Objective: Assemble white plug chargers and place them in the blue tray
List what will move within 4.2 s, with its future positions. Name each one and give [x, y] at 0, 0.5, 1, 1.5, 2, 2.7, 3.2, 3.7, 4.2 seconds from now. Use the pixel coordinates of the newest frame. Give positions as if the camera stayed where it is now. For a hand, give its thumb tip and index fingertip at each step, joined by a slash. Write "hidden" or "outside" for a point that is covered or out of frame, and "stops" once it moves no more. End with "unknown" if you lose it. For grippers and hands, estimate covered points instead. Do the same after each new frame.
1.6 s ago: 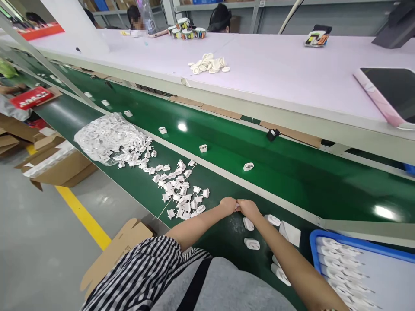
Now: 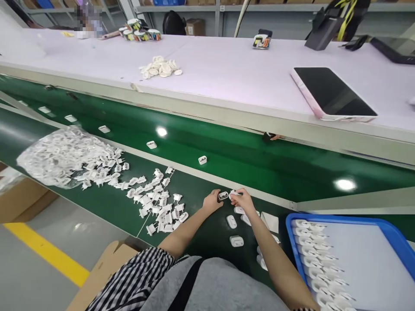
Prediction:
white charger housing: [223, 196] [216, 199] [214, 201] [218, 202] [220, 205] [226, 201] [245, 198] [250, 207] [250, 207]
white pronged plug cap: [234, 195] [222, 195] hidden hidden hidden hidden hidden hidden hidden
white charger housing: [202, 160] [202, 160] [202, 160] [202, 160] [202, 160] [202, 160] [202, 160] [255, 169] [233, 175]
white charger housing: [151, 144] [151, 144] [151, 144] [151, 144] [151, 144] [151, 144] [151, 144] [208, 154] [229, 166]
right hand: [229, 193]/[235, 192] [224, 197]/[222, 195] [223, 198]/[221, 198] [225, 198]/[222, 200] [226, 200]/[223, 201] [228, 202]/[226, 202] [250, 203]/[246, 197] [259, 180]/[253, 173] [234, 182]/[231, 172]

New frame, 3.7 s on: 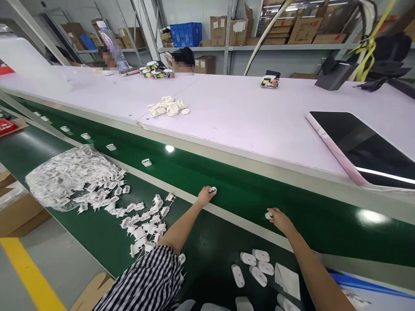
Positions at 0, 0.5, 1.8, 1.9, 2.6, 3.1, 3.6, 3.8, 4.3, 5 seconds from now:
white charger housing: [268, 215] [241, 215] [223, 239] stops
white charger housing: [213, 190] [237, 208] [213, 242] [214, 240] [218, 232] [217, 231] [216, 233] [217, 230] [219, 227] [219, 227]
white pronged plug cap: hidden hidden hidden hidden hidden hidden [190, 234] [206, 235] [247, 228] [232, 240]
left hand: [213, 193]/[212, 189] [238, 221]/[236, 206] [217, 241]/[218, 228] [217, 238]/[218, 227] [217, 232]/[218, 226] [206, 232]/[208, 223] [187, 231]/[188, 224] [206, 241]/[210, 232] [217, 252]/[217, 239] [223, 251]/[223, 239]
right hand: [272, 218]/[264, 208] [242, 219]/[239, 205] [222, 233]/[219, 229] [222, 232]/[218, 229] [221, 231]/[217, 226] [222, 233]/[217, 222] [218, 242]/[217, 228] [220, 244]/[217, 231] [253, 236]/[250, 223] [230, 242]/[225, 234]

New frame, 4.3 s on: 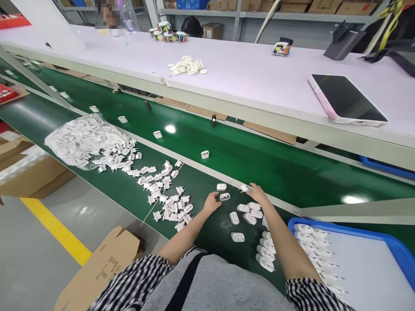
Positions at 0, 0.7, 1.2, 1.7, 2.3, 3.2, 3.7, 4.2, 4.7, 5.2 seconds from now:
white charger housing: [224, 197] [224, 197] [225, 200] [225, 200] [228, 202] [229, 203] [229, 204] [219, 193] [228, 199] [232, 201]
white charger housing: [221, 187] [221, 187] [221, 187] [221, 187] [221, 187] [221, 187] [221, 187] [221, 187] [232, 193] [239, 197]
white pronged plug cap: [244, 187] [232, 192] [226, 197] hidden hidden hidden hidden hidden hidden hidden
white charger housing: [205, 155] [205, 155] [205, 155] [205, 155] [205, 155] [205, 155] [205, 155] [254, 181] [244, 193] [244, 197]
left hand: [219, 202]/[219, 194] [224, 201]/[224, 194] [224, 204]/[224, 196] [223, 204]/[224, 195] [225, 203]/[225, 201] [227, 205]/[226, 202] [227, 210]/[226, 199] [222, 198]/[216, 179] [230, 208]/[229, 189] [228, 206]/[233, 191]
right hand: [249, 193]/[247, 184] [231, 193]/[227, 189] [227, 195]/[224, 191] [227, 201]/[223, 196] [229, 203]/[228, 200] [232, 202]/[229, 202] [245, 189]/[241, 180] [254, 188]/[253, 185] [245, 196]/[244, 191] [246, 200]/[246, 196]

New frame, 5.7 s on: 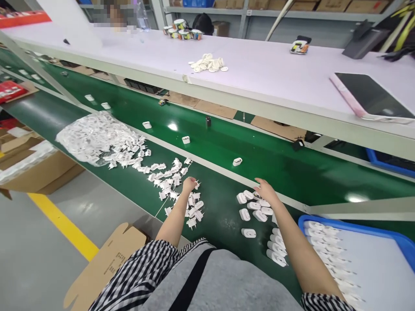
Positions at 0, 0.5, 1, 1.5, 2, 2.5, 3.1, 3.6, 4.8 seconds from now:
white charger housing: [257, 194] [262, 194] [265, 191] [263, 191] [263, 193] [264, 192] [254, 187] [251, 195] [251, 195]
white pronged plug cap: [196, 184] [275, 191] [269, 189] hidden hidden hidden hidden hidden hidden
white charger housing: [237, 162] [237, 162] [237, 162] [237, 162] [237, 162] [237, 162] [282, 187] [277, 190] [225, 214]
left hand: [196, 184]/[197, 180] [271, 184]/[269, 183] [264, 196]/[265, 192] [263, 193]/[264, 191] [262, 197]/[261, 194] [266, 196]/[263, 193] [253, 191]/[252, 186] [242, 191]/[251, 191] [222, 205]/[225, 202]
right hand: [254, 188]/[253, 180] [275, 192]/[269, 183] [271, 191]/[267, 189] [268, 194]/[266, 190] [269, 196]/[266, 193] [269, 195]/[266, 192] [294, 186]/[286, 176] [285, 193]/[283, 189] [231, 211]/[231, 209]

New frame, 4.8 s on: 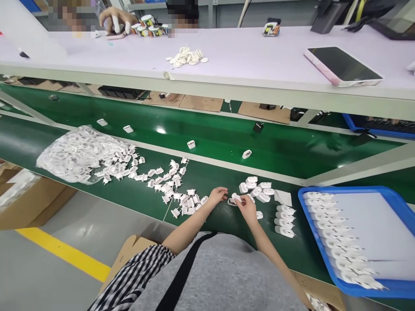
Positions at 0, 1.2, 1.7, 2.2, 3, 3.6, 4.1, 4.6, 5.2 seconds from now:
white charger housing: [231, 202] [233, 203] [234, 204] [232, 201] [238, 185] stops
white charger housing: [246, 154] [246, 154] [246, 154] [246, 154] [298, 163] [246, 158] [219, 183] stops
white charger housing: [191, 144] [191, 144] [191, 144] [191, 144] [191, 144] [248, 149] [217, 176] [214, 179] [214, 179]
white pronged plug cap: hidden hidden hidden hidden hidden hidden hidden [192, 191] [202, 184]
white pronged plug cap: hidden hidden hidden hidden hidden hidden hidden [206, 199] [222, 182]
left hand: [226, 194]/[229, 191] [231, 205]/[232, 197] [230, 206]/[230, 205] [230, 202]/[230, 202] [232, 168]/[232, 159] [247, 161]/[245, 151] [218, 185]/[212, 171] [190, 194]/[194, 189] [198, 181]/[203, 181]

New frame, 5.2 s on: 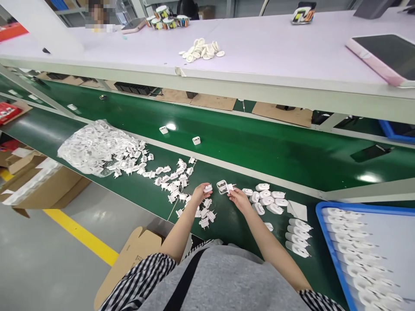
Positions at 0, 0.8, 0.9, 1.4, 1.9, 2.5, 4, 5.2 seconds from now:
white charger housing: [223, 190] [223, 190] [223, 190] [223, 190] [226, 191] [223, 190] [228, 198] [227, 201]
white pronged plug cap: [208, 187] [213, 182] [216, 181] [221, 182] [222, 183] hidden hidden hidden
left hand: [205, 184]/[209, 183] [213, 181]/[213, 181] [217, 182]/[216, 180] [222, 184]/[222, 182] [222, 186]/[224, 180] [215, 186]/[215, 177] [224, 202]/[225, 198] [225, 186]/[224, 179]
right hand: [229, 190]/[230, 189] [232, 183]/[231, 180] [233, 184]/[232, 180] [234, 184]/[234, 184] [227, 190]/[226, 188] [227, 190]/[220, 189] [230, 200]/[225, 197] [281, 164]/[275, 157]

